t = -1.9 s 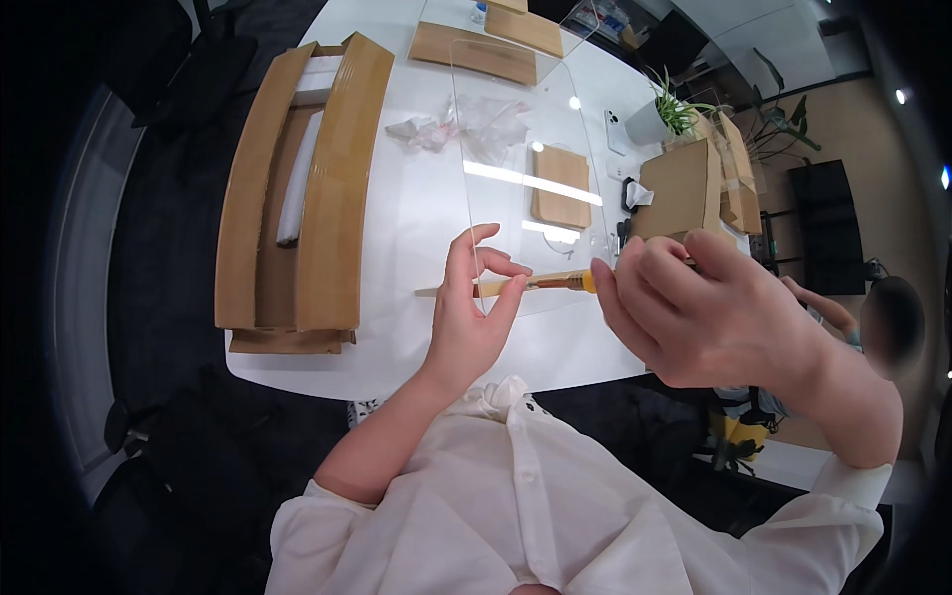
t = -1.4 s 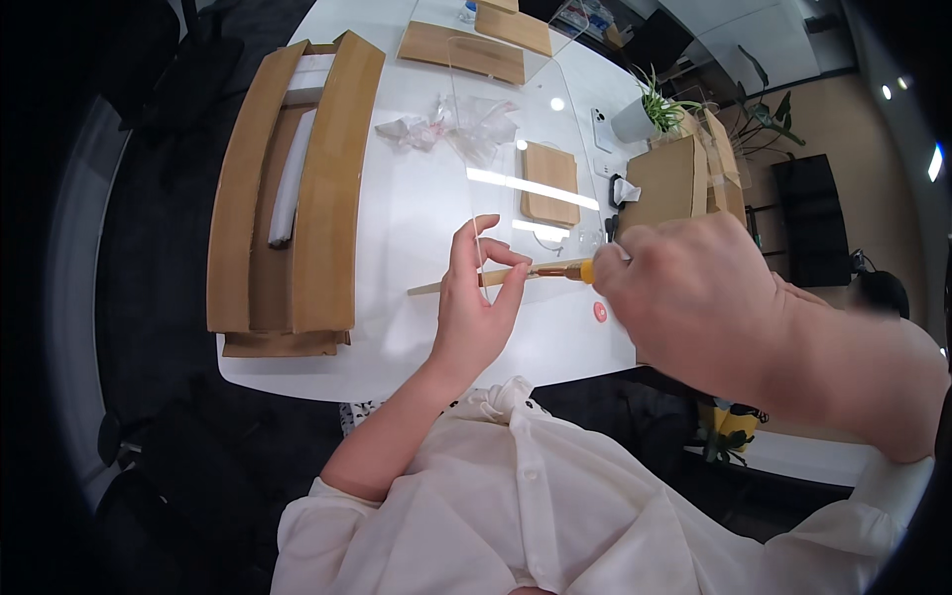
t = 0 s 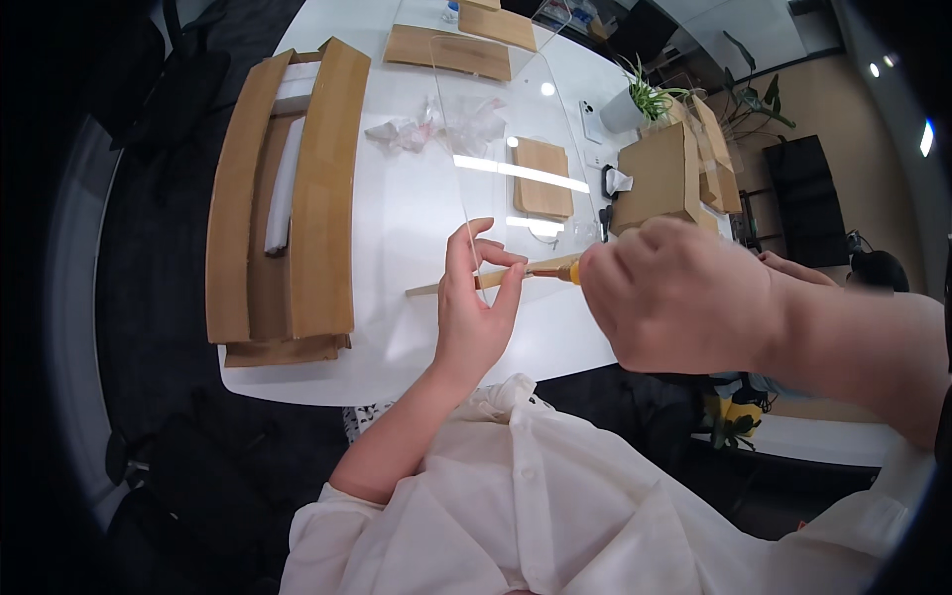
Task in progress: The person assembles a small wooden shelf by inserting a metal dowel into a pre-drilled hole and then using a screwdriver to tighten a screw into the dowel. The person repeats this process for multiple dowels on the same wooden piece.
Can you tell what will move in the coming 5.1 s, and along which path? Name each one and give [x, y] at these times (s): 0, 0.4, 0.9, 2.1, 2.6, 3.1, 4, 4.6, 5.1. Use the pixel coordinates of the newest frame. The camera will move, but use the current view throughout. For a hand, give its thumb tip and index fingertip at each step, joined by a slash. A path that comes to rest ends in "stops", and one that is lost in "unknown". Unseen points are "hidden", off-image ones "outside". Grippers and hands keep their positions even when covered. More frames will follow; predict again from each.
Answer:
yellow and black screwdriver: [582, 271] [588, 269] [601, 256] [583, 256] [580, 256] [592, 251] [579, 258] [596, 254] [562, 260]
right hand: [632, 290]/[629, 265] [635, 284]/[631, 267] [613, 263]/[638, 270] [626, 273]/[631, 269] [637, 270]/[628, 254] [608, 274]/[637, 267] [617, 273]/[612, 256] [652, 281]/[649, 282] [642, 268]/[633, 253]

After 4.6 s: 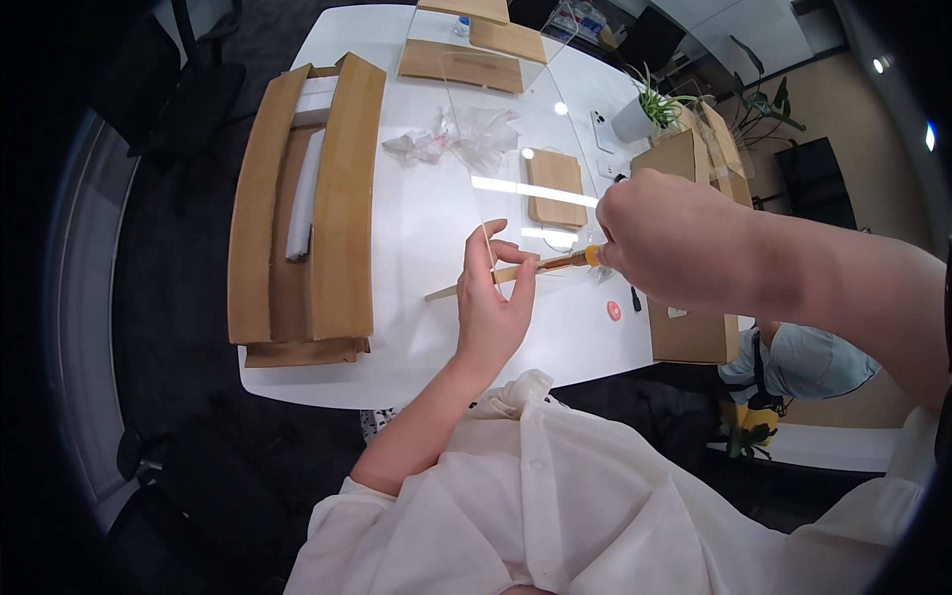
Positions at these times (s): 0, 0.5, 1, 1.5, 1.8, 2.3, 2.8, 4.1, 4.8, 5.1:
yellow and black screwdriver: [595, 256] [562, 263] [581, 257] [580, 255] [573, 259] [585, 254] [612, 252] [633, 245] [625, 236] [619, 245]
left hand: [528, 261]/[503, 223] [527, 263]/[501, 224] [529, 261]/[501, 225] [527, 260]/[501, 222] [526, 258]/[499, 220] [527, 261]/[502, 223] [524, 261]/[497, 225] [509, 261]/[481, 225] stops
right hand: [650, 280]/[647, 281] [640, 268]/[630, 253] [632, 267]/[625, 259] [627, 275]/[615, 250] [641, 262]/[644, 256] [613, 263]/[625, 259] [635, 258]/[648, 255] [672, 254]/[673, 244] [663, 242]/[669, 231] [671, 245]/[668, 234]

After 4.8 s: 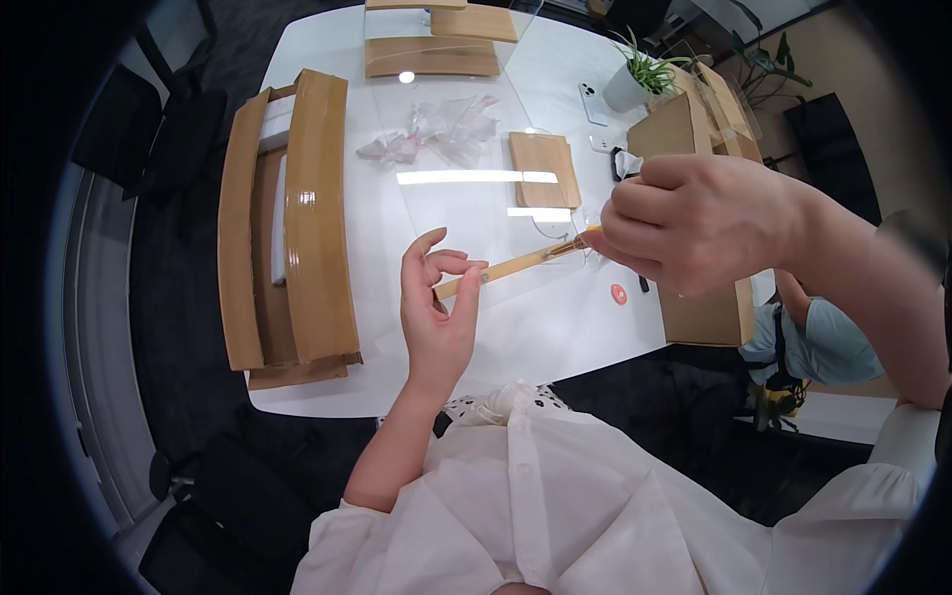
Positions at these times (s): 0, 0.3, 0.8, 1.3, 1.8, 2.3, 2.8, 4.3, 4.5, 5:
yellow and black screwdriver: [592, 237] [587, 247] [591, 246] [539, 259] [536, 258] [525, 269] [569, 220] [684, 296] [613, 304] [545, 309]
wooden shelf board with drilled holes: [509, 268] [509, 267] [513, 265] [505, 266] [503, 267] [504, 269] [520, 265] [559, 285] [525, 300] [487, 309]
clear acrylic side panel: [470, 173] [470, 172] [482, 173] [484, 167] [483, 168] [490, 167] [486, 165] [437, 249] [506, 242] [465, 258]
left hand: [477, 270]/[445, 233] [477, 269]/[446, 233] [482, 265]/[451, 229] [484, 266]/[452, 229] [483, 267]/[453, 228] [486, 265]/[455, 226] [485, 269]/[453, 235] [408, 308]/[430, 290] [372, 328]/[385, 309] [470, 297]/[478, 285]
right hand: [640, 241]/[646, 227] [651, 242]/[646, 230] [630, 251]/[630, 254] [591, 256]/[542, 241] [583, 258]/[544, 244] [578, 279]/[548, 257] [604, 245]/[600, 208] [644, 293]/[659, 267] [581, 298]/[589, 279] [531, 306]/[531, 292]

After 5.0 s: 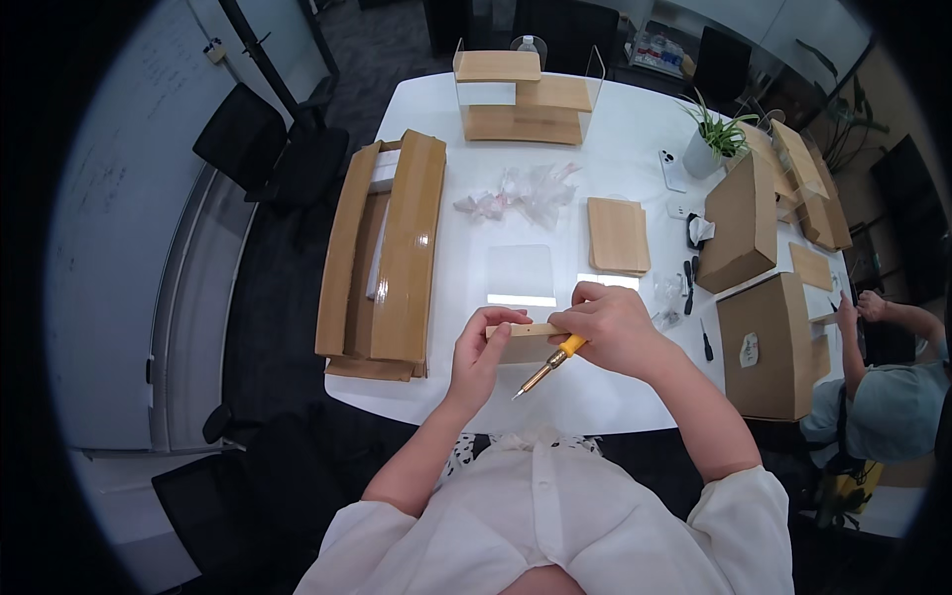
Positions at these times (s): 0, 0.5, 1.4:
yellow and black screwdriver: [570, 345] [559, 340] [650, 303]
clear acrylic side panel: [521, 299] [529, 291] [553, 272]
left hand: [504, 323]/[516, 316] [499, 332]/[510, 321] [445, 292]/[458, 292]
right hand: [559, 341]/[558, 328] [557, 348]/[553, 323] [629, 300]/[627, 301]

